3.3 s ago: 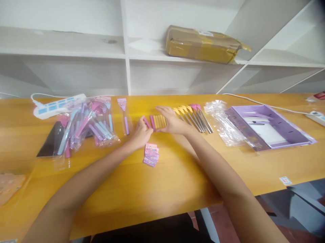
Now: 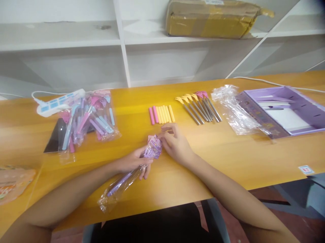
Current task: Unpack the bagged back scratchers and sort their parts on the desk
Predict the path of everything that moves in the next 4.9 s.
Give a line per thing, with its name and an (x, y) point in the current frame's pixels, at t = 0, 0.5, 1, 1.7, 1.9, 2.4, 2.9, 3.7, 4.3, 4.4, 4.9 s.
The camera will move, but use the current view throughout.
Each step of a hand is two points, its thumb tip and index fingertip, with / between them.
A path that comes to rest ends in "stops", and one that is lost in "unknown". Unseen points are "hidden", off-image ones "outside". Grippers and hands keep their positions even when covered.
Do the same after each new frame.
purple-claw back scratcher: (139, 165) (138, 167) (134, 163) (156, 144) (165, 149) (163, 144) (171, 181) (171, 171) (204, 108) (194, 109) (176, 105)
purple handle grip: (117, 186) (111, 186) (109, 185) (141, 161) (144, 160) (142, 162) (148, 171) (148, 163) (149, 136) (149, 133) (149, 117)
clear plastic bag: (127, 180) (125, 176) (124, 174) (190, 91) (262, 62) (236, 101) (239, 106) hidden hidden hidden hidden
pink label card: (154, 142) (164, 140) (155, 143) hidden hidden hidden hidden hidden hidden hidden hidden
left hand: (154, 159)/(155, 156) (154, 165)/(161, 159) (149, 161)/(154, 165) (150, 172)/(151, 176) (151, 166)/(144, 170) (151, 156)/(150, 169) (147, 165)/(153, 154) (137, 154)/(138, 158) (141, 122)/(138, 110) (144, 121)/(141, 111) (145, 124)/(143, 119)
right hand: (163, 138)/(159, 139) (165, 131)/(165, 137) (160, 148)/(154, 137) (181, 115)/(181, 118) (251, 69)/(243, 80) (246, 91)/(247, 89) (146, 179)/(158, 182) (152, 161)/(165, 176) (197, 108)/(210, 114) (191, 108)/(199, 110) (178, 110)/(181, 110)

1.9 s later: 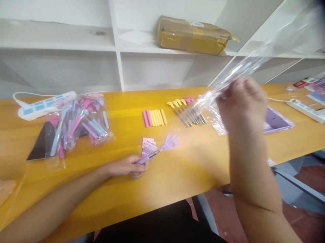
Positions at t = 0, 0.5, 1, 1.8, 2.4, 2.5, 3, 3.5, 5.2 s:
purple-claw back scratcher: (160, 150) (158, 145) (167, 181) (166, 171) (193, 113) (184, 113) (168, 110) (169, 115) (170, 115)
purple handle grip: (143, 161) (141, 166) (144, 173) (144, 165) (144, 140) (144, 136) (144, 121) stops
clear plastic bag: (234, 78) (217, 107) (220, 112) hidden hidden hidden hidden hidden hidden
left hand: (148, 167)/(141, 172) (148, 158)/(147, 171) (143, 167)/(148, 157) (133, 157)/(134, 161) (136, 125)/(133, 114) (139, 124)/(136, 115) (140, 128)/(138, 123) (79, 102)/(79, 104) (123, 117)/(124, 111)
right hand: (226, 83)/(221, 90) (225, 99)/(225, 97) (144, 180)/(155, 183) (149, 162)/(161, 176) (187, 113)/(198, 118) (182, 113)/(188, 114) (170, 114)/(172, 114) (173, 120)/(176, 120) (179, 119)/(180, 120)

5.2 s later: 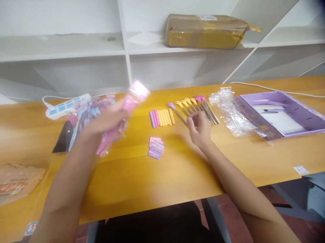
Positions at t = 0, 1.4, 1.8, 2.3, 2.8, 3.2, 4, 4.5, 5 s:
pink-claw back scratcher: (123, 113) (145, 158) (145, 159) (144, 164) (171, 146) (164, 149) (164, 145) (175, 167) (175, 171)
pink handle grip: (106, 143) (127, 175) (125, 176) (123, 179) (155, 160) (151, 162) (154, 157) (155, 168) (155, 166)
clear plastic bag: (120, 122) (145, 159) (140, 163) (139, 164) (177, 129) (195, 106) (238, 99) (233, 105) hidden
pink label card: (139, 91) (163, 138) (171, 132) (154, 149) stops
left hand: (131, 116)/(132, 111) (154, 163)/(160, 151) (153, 165)/(161, 150) (154, 170)/(157, 172) (155, 172)/(161, 172) (158, 174)/(157, 175) (156, 160)/(148, 164) (154, 165)/(156, 162) (149, 155)/(148, 163)
right hand: (187, 119)/(188, 120) (173, 133)/(168, 136) (174, 128)/(175, 133) (163, 150)/(159, 144) (205, 110)/(194, 119) (195, 112)/(194, 119) (249, 88)/(249, 84) (158, 169)/(172, 168) (156, 164)/(169, 173)

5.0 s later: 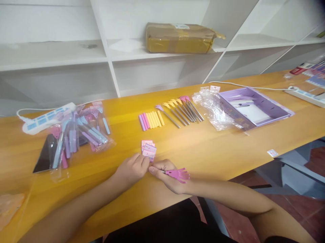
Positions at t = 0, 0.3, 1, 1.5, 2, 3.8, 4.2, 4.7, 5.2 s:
pink-claw back scratcher: (168, 173) (170, 174) (237, 163) (197, 96) (191, 102) (194, 109) stops
pink handle grip: (149, 170) (149, 169) (131, 149) (131, 149) (131, 148) (130, 139) (129, 132) (133, 123) (141, 118)
left hand: (142, 160)/(142, 168) (142, 159)/(141, 168) (130, 147)/(124, 154) (129, 147)/(126, 154) (130, 147)/(125, 153) (130, 146)/(130, 139) (129, 141)/(126, 122) (135, 125)/(139, 119) (149, 131)/(151, 126)
right hand: (150, 169)/(163, 175) (152, 169)/(168, 177) (215, 153)/(225, 170) (193, 100)/(201, 100) (189, 102)/(190, 100) (176, 107)/(174, 108) (143, 142)/(142, 142) (153, 130)/(150, 131) (152, 130)/(152, 132)

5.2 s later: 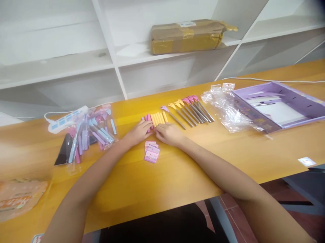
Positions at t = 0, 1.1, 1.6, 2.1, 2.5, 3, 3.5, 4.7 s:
purple handle grip: (143, 120) (141, 127) stops
pink-claw back scratcher: (74, 138) (74, 138) (75, 138) (78, 138) (119, 139) (126, 139) (125, 138) (114, 132)
clear plastic bag: (75, 144) (75, 144) (75, 141) (76, 133) (127, 130) (132, 131) (131, 130) (121, 118)
pink label card: hidden hidden hidden (108, 119) (144, 122) (141, 126) (144, 122) (156, 141)
left hand: (153, 132)/(155, 127) (74, 132)/(63, 138) unknown
right hand: (156, 131)/(157, 133) (157, 133)/(156, 135) (157, 132)/(156, 134) (148, 127)/(142, 126) (135, 129)/(139, 116) (150, 119)/(140, 121) (148, 120)/(150, 122) (154, 139)/(158, 139)

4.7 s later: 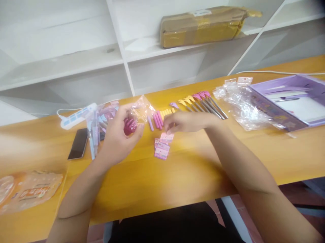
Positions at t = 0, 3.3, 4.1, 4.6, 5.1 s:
pink-claw back scratcher: (130, 126) (156, 120) (157, 120) (157, 119) (160, 120)
clear plastic bag: (139, 112) (237, 101) hidden hidden hidden
pink label card: (167, 137) (169, 160) stops
pile of empty clear bags: (243, 106) (240, 104) (236, 100) (234, 97) (231, 93)
left hand: (143, 125)/(140, 109) (156, 133)/(152, 138) (157, 134)/(152, 138) (157, 133)/(153, 138) (159, 131)/(154, 139)
right hand: (167, 136)/(170, 136) (222, 104)/(249, 89) unknown

